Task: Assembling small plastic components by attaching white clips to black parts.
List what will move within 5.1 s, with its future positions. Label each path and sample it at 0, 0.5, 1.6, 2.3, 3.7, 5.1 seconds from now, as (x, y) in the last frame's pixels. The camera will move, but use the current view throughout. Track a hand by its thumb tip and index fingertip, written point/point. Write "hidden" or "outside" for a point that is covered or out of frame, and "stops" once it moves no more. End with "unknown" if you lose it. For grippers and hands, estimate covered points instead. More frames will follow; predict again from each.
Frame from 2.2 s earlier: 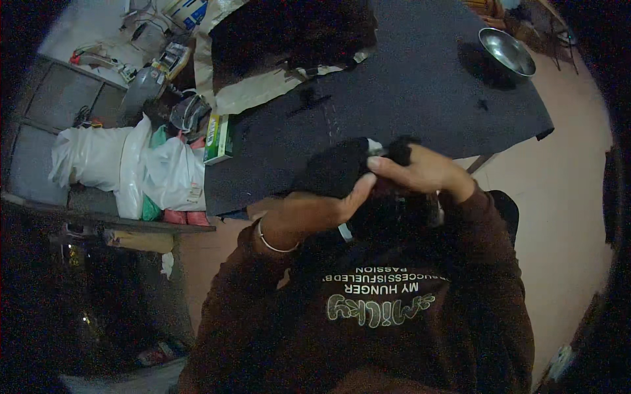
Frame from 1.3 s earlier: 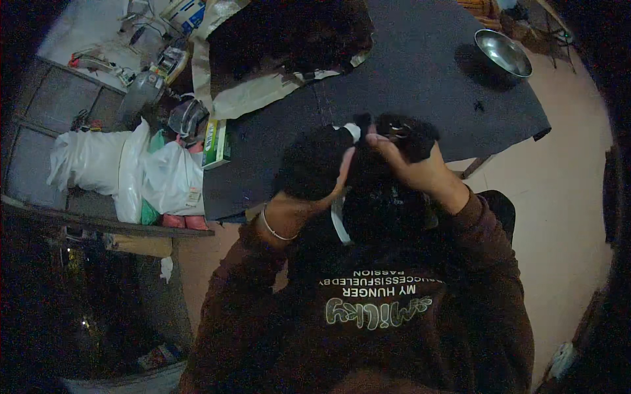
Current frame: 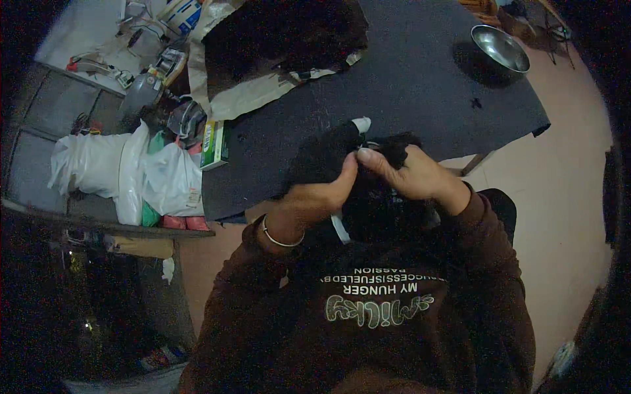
small metal trimming blade: (373, 146) (372, 150) (371, 147) (400, 128) (398, 93) (394, 140)
bunch of black plastic parts: hidden hidden hidden hidden (366, 105) (352, 103)
black plastic part: (359, 146) (358, 160) (354, 150) hidden hidden hidden
left hand: (350, 167)/(351, 150) (353, 166)/(353, 146) (345, 173)/(349, 156) (335, 94)/(310, 105) (324, 121)/(325, 104) (372, 160)/(374, 146)
right hand: (367, 153)/(376, 166) (357, 153)/(360, 179) (366, 161)/(376, 174) (391, 143)/(405, 157) (414, 117)/(420, 115) (379, 145)/(381, 133)

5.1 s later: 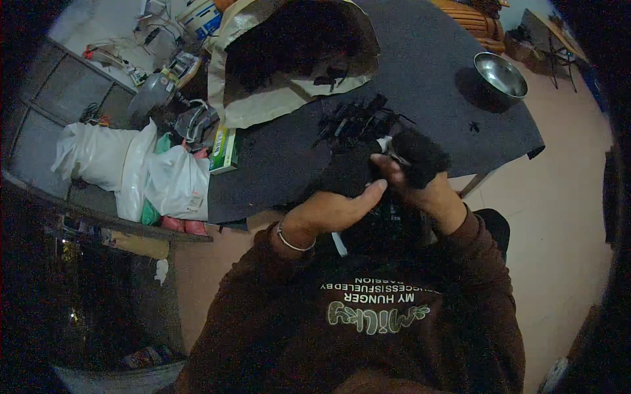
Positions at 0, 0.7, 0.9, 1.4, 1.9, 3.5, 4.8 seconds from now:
small metal trimming blade: (396, 157) (383, 159) (388, 157) (394, 159) (367, 182) (399, 153) (371, 174)
black plastic part: (378, 171) (371, 164) (364, 152) (364, 170) (357, 186) (372, 167) (361, 179)
left hand: (375, 175)/(378, 161) (361, 178)/(363, 157) (364, 167)/(356, 154) (360, 189)/(363, 174) (358, 199)/(355, 180) (375, 175)/(368, 167) (357, 190)/(363, 169)
right hand: (382, 161)/(384, 150) (372, 165)/(373, 179) (376, 167)/(374, 174) (376, 177)/(374, 171) (361, 190)/(364, 203) (382, 180)/(384, 163) (361, 178)/(360, 197)

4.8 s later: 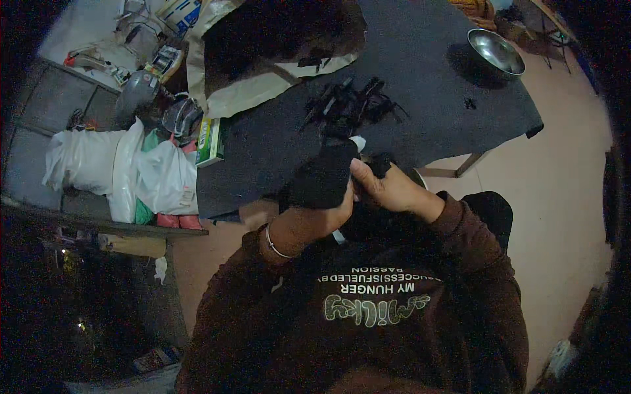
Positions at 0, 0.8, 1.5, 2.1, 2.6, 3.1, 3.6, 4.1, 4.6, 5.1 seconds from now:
small metal trimming blade: (364, 158) (371, 160) (363, 163) (401, 115) (423, 125) (397, 159) (388, 182) (378, 151) stops
black plastic part: (353, 164) (332, 140) (351, 167) hidden hidden hidden hidden hidden hidden hidden
black plastic part: hidden hidden hidden hidden (395, 151) (380, 146) (365, 141) (363, 150) (359, 157) (359, 160)
left hand: (349, 176)/(354, 153) (335, 160)/(332, 153) (340, 177)/(344, 162) (354, 181)/(366, 171) (363, 166)/(369, 144) (366, 222)/(373, 178) (361, 168)/(348, 165) (357, 168)/(363, 159) (355, 173)/(355, 152) (360, 169)/(355, 144)
right hand: (353, 163)/(353, 183) (362, 172)/(359, 163) (359, 177)/(367, 181) (406, 128)/(415, 114) (404, 142)/(407, 143) (392, 182)/(384, 172) (366, 188)/(362, 170) (375, 161)/(387, 173) (362, 159)/(359, 173) (365, 162)/(363, 174)

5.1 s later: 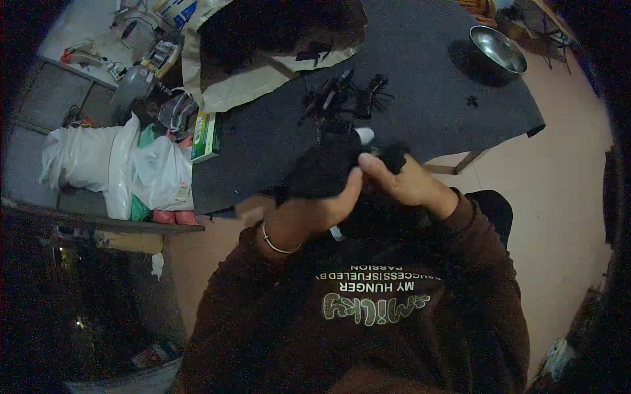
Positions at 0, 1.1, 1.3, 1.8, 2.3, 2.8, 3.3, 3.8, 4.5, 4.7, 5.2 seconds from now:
small metal trimming blade: (375, 152) (391, 140) (380, 147) (350, 184) (345, 187) (343, 201) (348, 200) (353, 199) (344, 178) (335, 202) (346, 197)
black plastic part: (359, 158) (358, 156) (354, 152) (339, 190) (328, 185) (330, 207) hidden hidden hidden hidden hidden
black plastic part: hidden hidden hidden (337, 127) (337, 127) (337, 127) (355, 126) (321, 194) (313, 204) (313, 206) (322, 206)
left hand: (360, 167)/(355, 141) (348, 179)/(358, 161) (347, 182)/(352, 166) (333, 213)/(337, 199) (327, 208)/(332, 202) (333, 219)/(334, 203) (353, 201)/(347, 182) (315, 177)/(335, 177) (325, 214)/(324, 199) (319, 210)/(320, 196) (324, 214)/(323, 196)
right hand: (364, 159)/(362, 171) (366, 161)/(372, 160) (369, 162)/(370, 166) (340, 194)/(342, 206) (339, 196)/(352, 219) (330, 210)/(337, 224) (375, 142)/(386, 139) (357, 195)/(342, 173) (327, 193)/(337, 188) (325, 208)/(340, 210) (331, 200)/(344, 197)

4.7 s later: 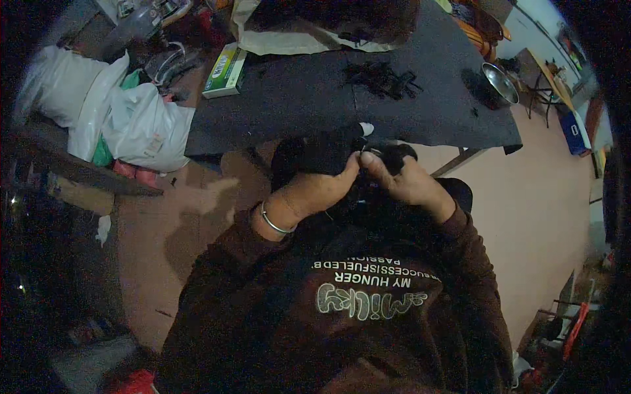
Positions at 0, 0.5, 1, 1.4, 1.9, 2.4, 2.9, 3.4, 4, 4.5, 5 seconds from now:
small metal trimming blade: (374, 152) (383, 150) (391, 149) (372, 144) (366, 137) (361, 130) (356, 124) (374, 125) (362, 128) (368, 136) (373, 120)
black plastic part: (360, 148) (358, 155) (342, 134) (349, 140) (353, 138) hidden hidden hidden hidden hidden hidden
black plastic part: hidden hidden hidden hidden hidden hidden (330, 102) (347, 120) (346, 131) (341, 121) (346, 132)
left hand: (356, 157)/(359, 144) (356, 164)/(359, 147) (343, 141)/(344, 137) (344, 157)/(348, 152) (353, 154)/(354, 129) (357, 148)/(355, 140) (323, 106)/(338, 104) (339, 157)/(345, 141) (344, 147)/(345, 124) (337, 133)/(342, 120) (344, 156)/(349, 150)
right hand: (370, 152)/(371, 164) (361, 154)/(364, 160) (371, 155)/(368, 147) (362, 151)/(365, 158) (359, 141)/(357, 155) (386, 84)/(390, 84) (356, 137)/(350, 121) (349, 133)/(349, 127) (350, 131)/(359, 145) (361, 145)/(359, 139) (353, 136)/(356, 136)

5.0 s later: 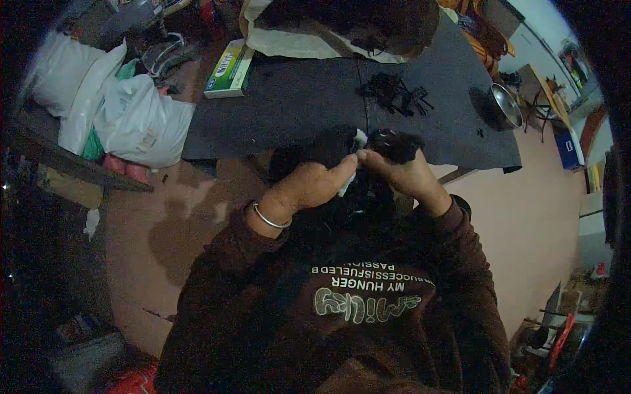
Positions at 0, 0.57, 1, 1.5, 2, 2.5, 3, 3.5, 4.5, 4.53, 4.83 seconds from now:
small metal trimming blade: (384, 138) (394, 140) (402, 141) (387, 154) (408, 119) (441, 113) (377, 187) (382, 174) (393, 150) (395, 150) (391, 140)
black plastic part: (354, 147) (357, 162) (350, 153) (363, 159) hidden hidden hidden hidden hidden hidden hidden
black plastic part: hidden hidden hidden hidden hidden (421, 117) (362, 144) (359, 144) (348, 133) (348, 134) (362, 147)
left hand: (350, 171)/(354, 164) (351, 174)/(354, 153) (333, 170)/(343, 162) (364, 169)/(365, 159) (366, 171)/(365, 156) (374, 172)/(376, 154) (356, 160)/(351, 149) (357, 154)/(360, 144) (347, 147)/(347, 146) (348, 146)/(348, 145) (360, 167)/(363, 155)
right hand: (363, 154)/(365, 153) (361, 163)/(359, 173) (389, 144)/(387, 154) (374, 165)/(372, 158) (404, 134)/(405, 127) (422, 115)/(421, 116) (374, 179)/(367, 158) (381, 143)/(380, 155) (376, 158)/(372, 150) (376, 157)/(372, 150) (371, 155)/(372, 154)

